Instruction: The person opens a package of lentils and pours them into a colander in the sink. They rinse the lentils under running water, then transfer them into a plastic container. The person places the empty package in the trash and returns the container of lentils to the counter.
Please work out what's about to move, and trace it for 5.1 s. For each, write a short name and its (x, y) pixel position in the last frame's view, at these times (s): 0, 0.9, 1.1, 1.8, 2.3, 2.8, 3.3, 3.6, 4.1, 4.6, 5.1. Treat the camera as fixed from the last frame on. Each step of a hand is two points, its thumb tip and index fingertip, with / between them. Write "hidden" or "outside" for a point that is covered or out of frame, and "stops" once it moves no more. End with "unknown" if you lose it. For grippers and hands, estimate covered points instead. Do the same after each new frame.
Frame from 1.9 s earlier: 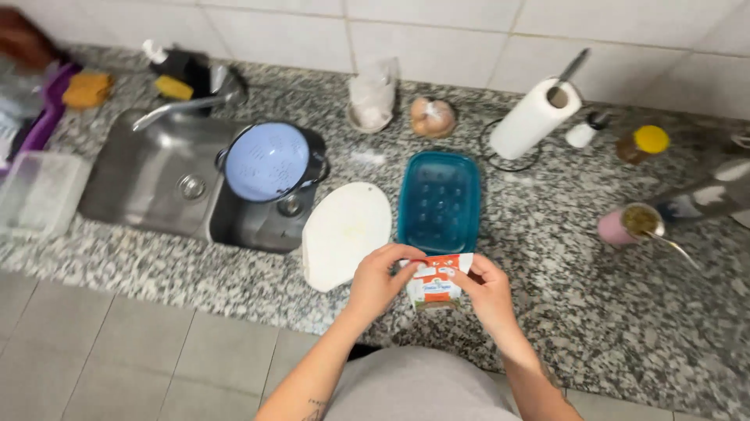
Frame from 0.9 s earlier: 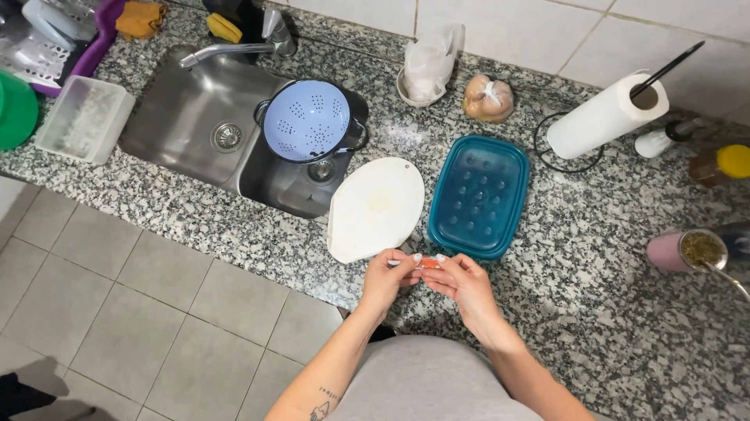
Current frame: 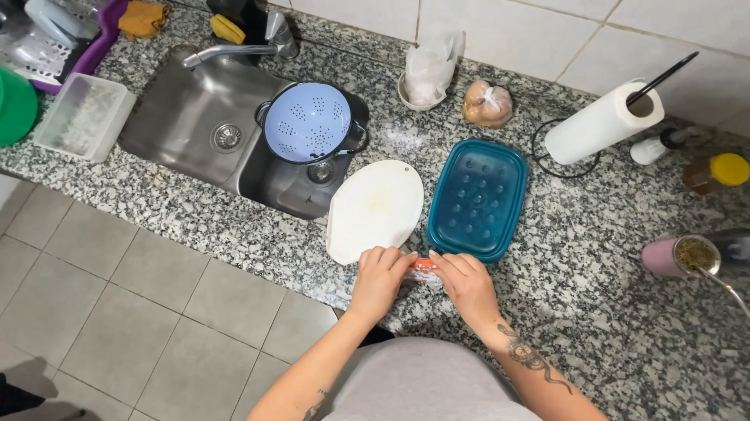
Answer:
red and white lentil carton: (424, 270) (421, 273) (420, 270) (419, 294) (422, 296) (428, 305) (425, 319) stops
left hand: (412, 268)/(412, 259) (401, 271)/(398, 264) (400, 270)/(393, 272) (437, 266)/(423, 268) (428, 260)/(430, 260) (422, 270)/(419, 265) (421, 288)/(415, 290) (418, 288)/(414, 290) (417, 288)/(411, 293) (409, 290)/(410, 299) (412, 293)/(413, 296)
right hand: (435, 269)/(433, 255) (444, 271)/(442, 257) (442, 267)/(440, 261) (433, 266)/(423, 261) (426, 258)/(417, 254) (423, 263)/(418, 262) (418, 288)/(421, 291) (417, 286)/(419, 289) (415, 283)/(412, 283) (410, 289)/(403, 289) (411, 288)/(411, 289)

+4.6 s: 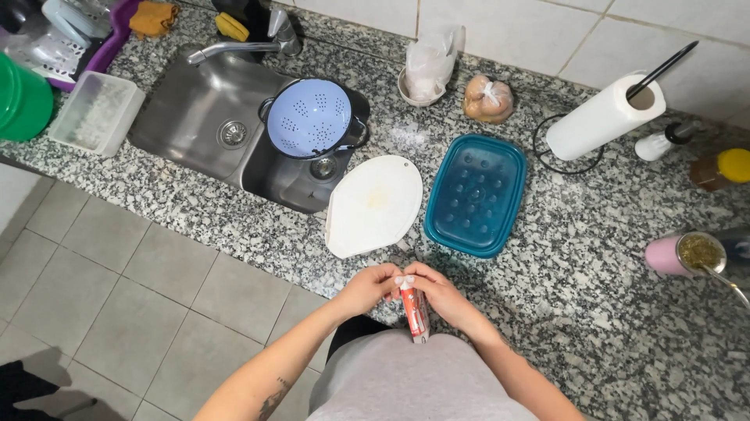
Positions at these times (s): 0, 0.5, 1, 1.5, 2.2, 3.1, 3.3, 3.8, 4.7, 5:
red and white lentil carton: (415, 310) (416, 310) (415, 308) (413, 307) (408, 310) (411, 314) (409, 316) (413, 301) (411, 287) (406, 287)
left hand: (403, 280)/(404, 289) (406, 283)/(407, 286) (405, 283)/(404, 291) (402, 282)/(399, 289) (399, 273)/(393, 290) (402, 286)/(406, 300) (402, 293)/(404, 306) (413, 274)/(409, 286) (406, 263)/(398, 273) (398, 261)/(392, 270)
right hand: (403, 279)/(397, 279) (405, 277)/(405, 279) (404, 278)/(412, 283) (406, 274)/(398, 275) (401, 281)/(399, 272) (405, 289)/(401, 283) (406, 291)/(403, 287) (409, 300)/(407, 262) (407, 251)/(398, 249) (402, 245)/(401, 254)

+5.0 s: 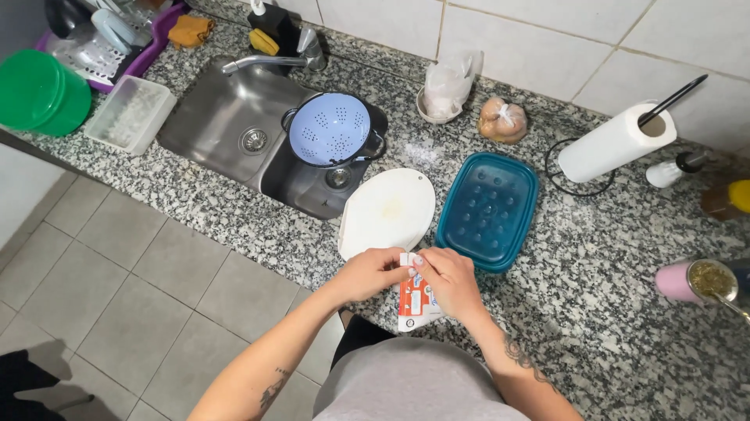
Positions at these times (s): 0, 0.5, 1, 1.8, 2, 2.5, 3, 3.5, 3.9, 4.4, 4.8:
red and white lentil carton: (417, 297) (426, 300) (422, 286) (434, 271) (437, 267) (425, 275) (434, 258) (428, 264) stops
left hand: (411, 271)/(405, 279) (411, 277)/(406, 278) (409, 268)/(396, 276) (426, 268)/(414, 271) (435, 277)/(411, 288) (424, 273)/(408, 284) (422, 263)/(407, 242) (433, 257)/(423, 233) (419, 264)/(404, 235) (404, 253)/(406, 247) (407, 260)/(412, 250)
right hand: (415, 256)/(413, 265) (421, 255)/(409, 258) (427, 239)/(421, 256) (438, 227)/(424, 234) (446, 220)/(427, 235) (438, 251)/(423, 232) (452, 274)/(454, 257) (443, 283)/(440, 264) (426, 287)/(439, 256) (428, 280)/(433, 255) (425, 278)/(435, 256)

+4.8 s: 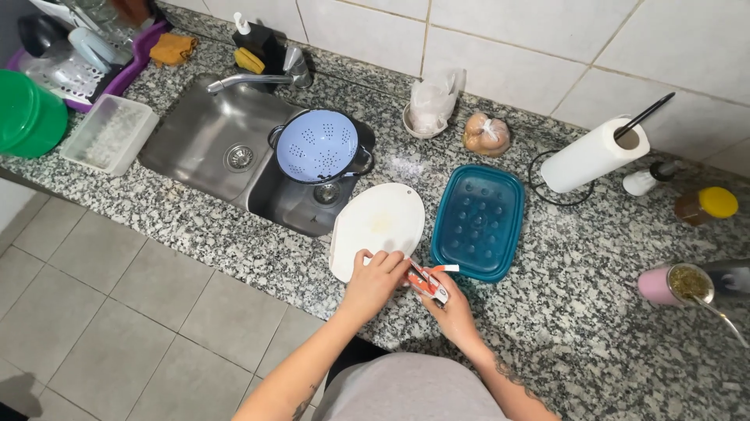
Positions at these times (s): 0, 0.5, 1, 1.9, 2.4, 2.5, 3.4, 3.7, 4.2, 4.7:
red and white lentil carton: (427, 282) (429, 275) (427, 280) (426, 289) (424, 275) (424, 274) (423, 272) (426, 278) (381, 227) (329, 150)
left hand: (400, 277)/(405, 267) (404, 279)/(400, 278) (418, 284)/(420, 282) (425, 312)/(414, 296) (419, 299)/(407, 289) (421, 300)/(411, 288) (399, 288)/(395, 235) (412, 291)/(413, 258) (361, 262)/(353, 226) (228, 263)/(232, 252)
right hand: (419, 294)/(428, 271) (429, 286)/(434, 259) (421, 302)/(433, 263) (434, 311)/(426, 287) (434, 297)/(439, 280) (438, 297)/(435, 275) (438, 305)/(453, 280) (414, 296)/(423, 272) (388, 249)/(403, 223) (337, 166)/(342, 144)

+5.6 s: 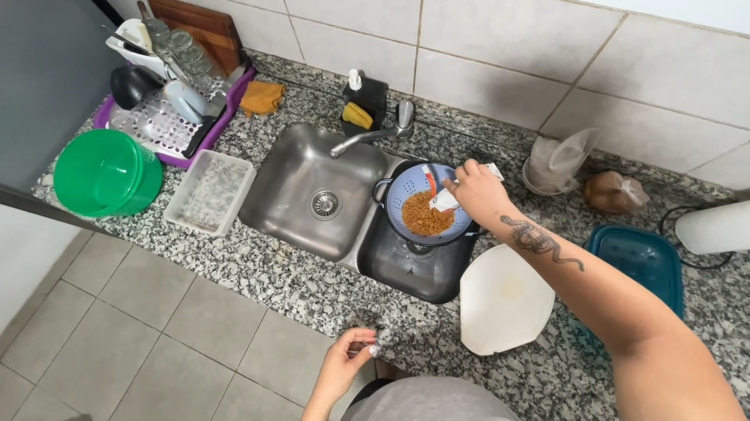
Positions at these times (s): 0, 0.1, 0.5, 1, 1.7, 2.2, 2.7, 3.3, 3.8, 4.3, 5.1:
red and white lentil carton: (461, 191) (459, 185) (455, 173) (479, 187) (440, 203) (440, 203) (438, 203) (422, 198) (450, 207) (494, 203) (477, 194)
chrome faucet: (375, 134) (375, 134) (375, 134) (385, 136) (413, 152) (412, 158) (414, 154) (417, 147) (419, 141) stops
left hand: (373, 347)/(375, 334) (375, 346)/(378, 334) (373, 263)/(373, 249) (356, 156)/(352, 152) (404, 129)/(417, 111) (423, 115)/(415, 100) (413, 123)/(414, 106) (409, 126)/(417, 110) (378, 172)/(383, 151) (362, 308)/(373, 296) (375, 308)/(386, 299)
right hand: (465, 193)/(446, 180) (460, 192)/(438, 178) (452, 188)/(440, 182) (491, 199)/(496, 173) (444, 221)/(456, 199) (443, 222)/(456, 201) (440, 223)/(454, 204) (420, 213)/(436, 198) (449, 230)/(469, 213) (516, 216)/(512, 193) (501, 195)/(486, 180)

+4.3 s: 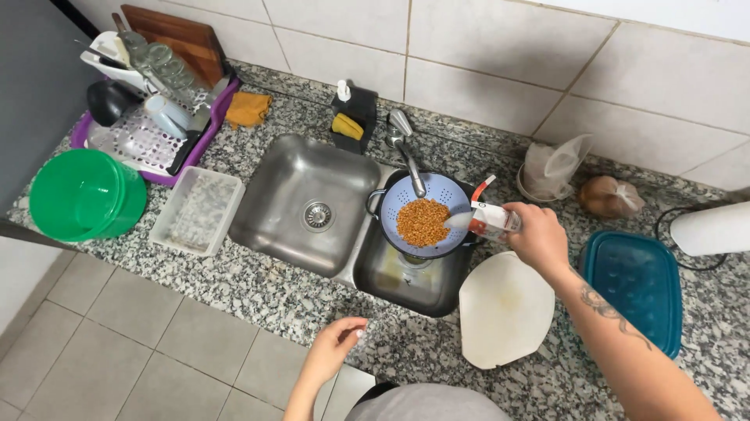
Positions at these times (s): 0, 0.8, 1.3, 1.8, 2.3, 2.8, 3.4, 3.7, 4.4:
red and white lentil carton: (486, 220) (469, 211) (540, 224) (570, 215) (569, 215) (523, 222) (433, 214) (428, 211) (424, 219)
chrome faucet: (408, 154) (408, 154) (408, 154) (408, 154) (402, 170) (404, 171) (407, 155) stops
left hand: (356, 334)/(367, 321) (370, 335)/(380, 324) (393, 243)/(395, 239) (405, 200)/(408, 195) (396, 132)/(404, 112) (401, 133)/(404, 109) (366, 219)/(352, 193) (339, 267)/(332, 246) (349, 285)/(347, 263)
right hand: (510, 234)/(505, 209) (494, 213)/(477, 198) (528, 243)/(559, 228) (508, 278)/(527, 266) (544, 225)/(565, 234) (526, 239)/(535, 216) (436, 240)/(448, 220) (434, 233)/(441, 218) (428, 238)/(439, 221)

